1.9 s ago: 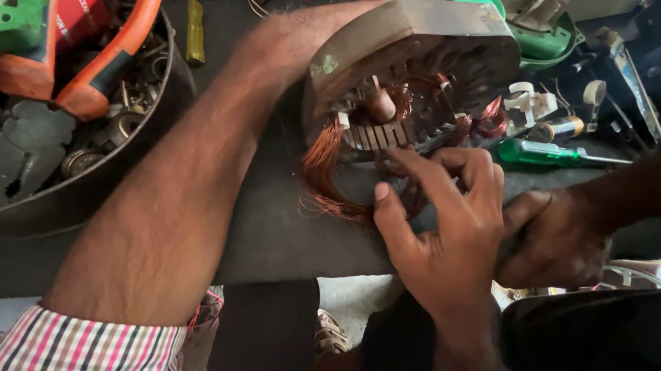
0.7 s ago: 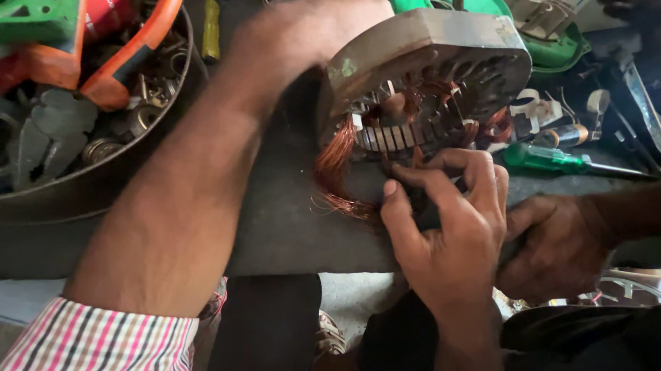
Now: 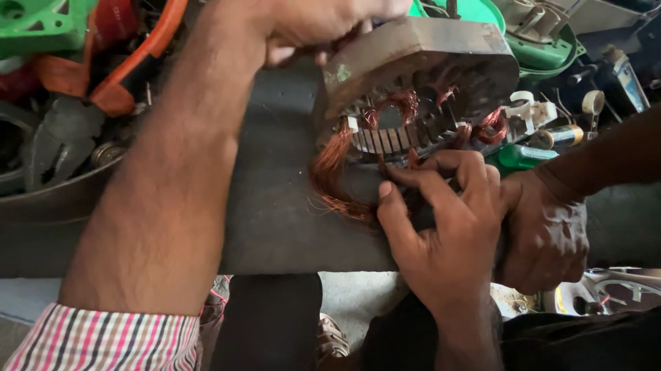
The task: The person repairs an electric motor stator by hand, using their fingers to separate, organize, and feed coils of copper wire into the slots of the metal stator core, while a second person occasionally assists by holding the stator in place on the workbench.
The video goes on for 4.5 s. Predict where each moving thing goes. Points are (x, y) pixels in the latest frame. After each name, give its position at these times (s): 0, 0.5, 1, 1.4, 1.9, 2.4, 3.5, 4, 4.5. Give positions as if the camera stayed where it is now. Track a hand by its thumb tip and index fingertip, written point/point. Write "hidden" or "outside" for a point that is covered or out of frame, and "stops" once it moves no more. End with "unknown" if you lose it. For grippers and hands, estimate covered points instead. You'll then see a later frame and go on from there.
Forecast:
large copper wire coil: (349, 200) (352, 201) (351, 201) (353, 202) (348, 207) (349, 207) (350, 202) (369, 198) (363, 183)
left hand: (394, 16)/(386, 37) (357, 91)/(383, 76) (377, 99)/(387, 82) (405, 110)/(404, 86) (401, 117)/(395, 103) (394, 120)/(371, 95) (377, 108)/(372, 90) (399, 43)/(404, 17) outside/(346, 3)
right hand: (385, 190)/(397, 171) (389, 191)/(401, 172) (390, 192)/(402, 174) (391, 192)/(403, 173) (391, 193)/(404, 174) (392, 193)/(404, 171) (389, 193)/(402, 176) (460, 193)/(465, 175) (379, 211)/(387, 188)

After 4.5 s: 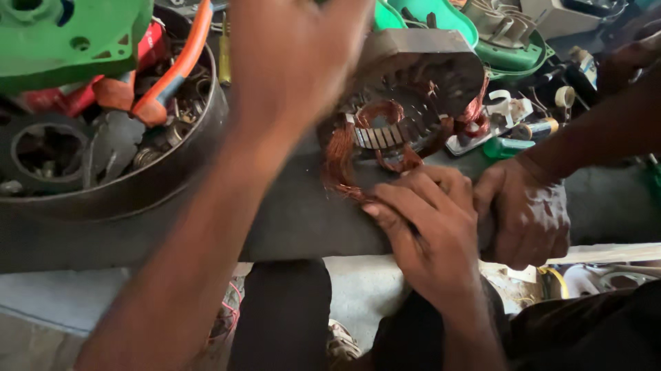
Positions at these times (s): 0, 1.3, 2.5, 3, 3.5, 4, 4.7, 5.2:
slotted metal stator core: (405, 93) (405, 93) (404, 115) (405, 112) (393, 105) (398, 112) (391, 124) (382, 128)
large copper wire coil: (356, 188) (372, 183) (368, 166) (374, 156) (365, 148) (378, 153) (363, 177) (348, 193)
left hand: (344, 14)/(332, 44) (367, 195)/(358, 182) (353, 154)/(332, 107) (375, 123)/(380, 96) (349, 100)/(367, 101) (382, 178)/(373, 108) (339, 204)/(330, 120) (334, 187)/(329, 122)
right hand: (370, 209)/(376, 189) (396, 197)/(388, 185) (382, 160)/(404, 150) (389, 144)/(423, 147) (391, 168)/(399, 148) (401, 159)/(408, 149) (385, 182)/(395, 144) (349, 214)/(376, 179)

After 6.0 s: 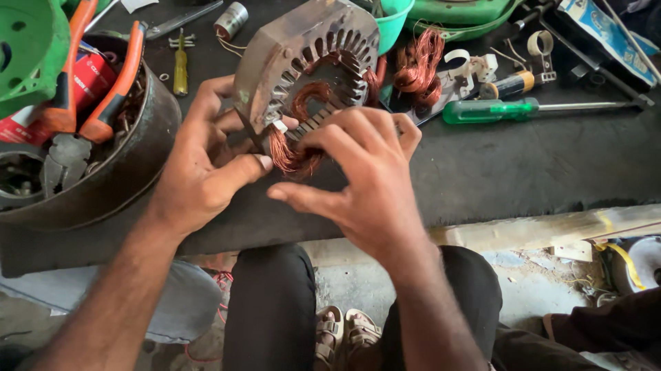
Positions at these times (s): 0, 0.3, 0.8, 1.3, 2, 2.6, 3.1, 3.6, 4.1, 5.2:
slotted metal stator core: (308, 76) (314, 77) (313, 76) (307, 82) (324, 86) (335, 85) (323, 86) (314, 90) (286, 94) (296, 94)
large copper wire coil: (294, 160) (288, 150) (290, 148) (298, 165) (315, 150) (323, 129) (321, 127) (315, 125) (307, 125) (304, 129)
left hand: (264, 159)/(256, 84) (260, 158)/(252, 73) (294, 128)/(274, 92) (227, 126)/(223, 104) (297, 129)/(305, 123) (304, 126)/(318, 103) (290, 123)/(285, 126) (288, 103)/(302, 98) (271, 113)/(282, 109) (284, 124)/(300, 104)
right hand: (271, 196)/(307, 146) (284, 174)/(300, 158) (287, 181)/(299, 157) (321, 192)/(304, 141) (334, 131)/(343, 112) (327, 111)/(356, 106) (336, 140)/(351, 131) (325, 140)/(334, 122) (314, 108)/(330, 95) (317, 132)/(327, 116)

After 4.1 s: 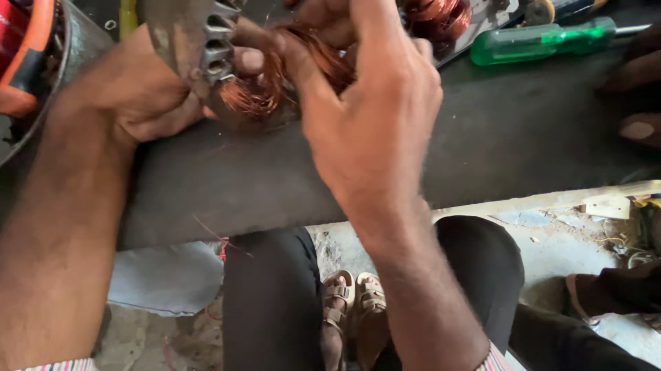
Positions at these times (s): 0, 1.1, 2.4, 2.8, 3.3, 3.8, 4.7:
slotted metal stator core: (253, 21) (263, 19) (250, 16) (262, 21) (261, 17) (267, 22) (268, 18)
large copper wire coil: (284, 67) (278, 74) (265, 76) (270, 75) (272, 77) (279, 74) (277, 69)
left hand: (238, 52)/(255, 44) (252, 67)/(274, 35) (231, 51)/(247, 44) (240, 48)/outside (243, 65)/(269, 28) (241, 82)/(250, 59) (251, 48)/outside
right hand: (283, 41)/(304, 16) (289, 80)/(303, 53) (290, 126)/(314, 81) (296, 108)/(318, 93) (295, 110)/(312, 90) (295, 97)/(321, 75) (305, 104)/(316, 82)

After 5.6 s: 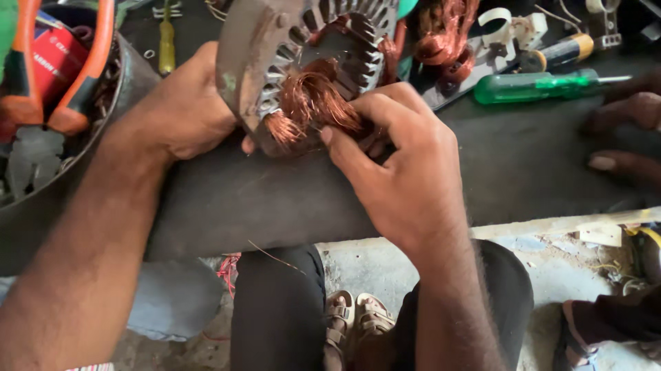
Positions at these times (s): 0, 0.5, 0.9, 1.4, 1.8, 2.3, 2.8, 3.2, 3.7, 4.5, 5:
slotted metal stator core: (307, 60) (308, 63) (310, 63) (308, 63) (313, 59) (318, 54) (312, 57) (291, 62) (306, 64) stops
left hand: (281, 104)/(286, 92) (276, 108)/(289, 99) (283, 105)/(301, 91) (279, 106)/(288, 99) (286, 106)/(298, 92) (277, 101)/(279, 74) (272, 107)/(273, 54) (282, 94)/(284, 95) (271, 116)/(260, 113) (276, 107)/(284, 87) (279, 102)/(277, 82)
right hand: (329, 135)/(347, 117) (329, 136)/(342, 117) (324, 138)/(346, 118) (323, 142)/(343, 122) (329, 142)/(350, 125) (326, 129)/(339, 115) (318, 124)/(340, 113) (319, 145)/(334, 118) (319, 127)/(348, 120) (319, 135)/(349, 116) (328, 140)/(347, 113)

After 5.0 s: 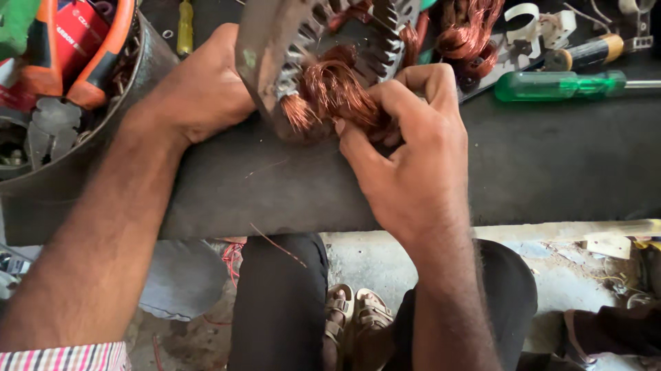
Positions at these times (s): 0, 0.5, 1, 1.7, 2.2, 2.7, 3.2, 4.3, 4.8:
large copper wire coil: (328, 93) (325, 91) (320, 96) (320, 95) (325, 101) (323, 101) (326, 99) (317, 100) (322, 93)
left hand: (296, 85)/(296, 65) (297, 88)/(309, 72) (296, 90)/(309, 61) (294, 77)/(305, 31) (286, 104)/(298, 60) (283, 96)/(291, 54) (293, 107)/(307, 69) (288, 96)/(313, 65) (284, 89)/(288, 84)
right hand: (346, 125)/(368, 100) (342, 121)/(356, 93) (339, 127)/(352, 105) (343, 123)/(360, 115) (349, 125)/(361, 103) (348, 121)/(360, 103) (343, 128)/(365, 108) (337, 127)/(354, 95) (343, 125)/(364, 107)

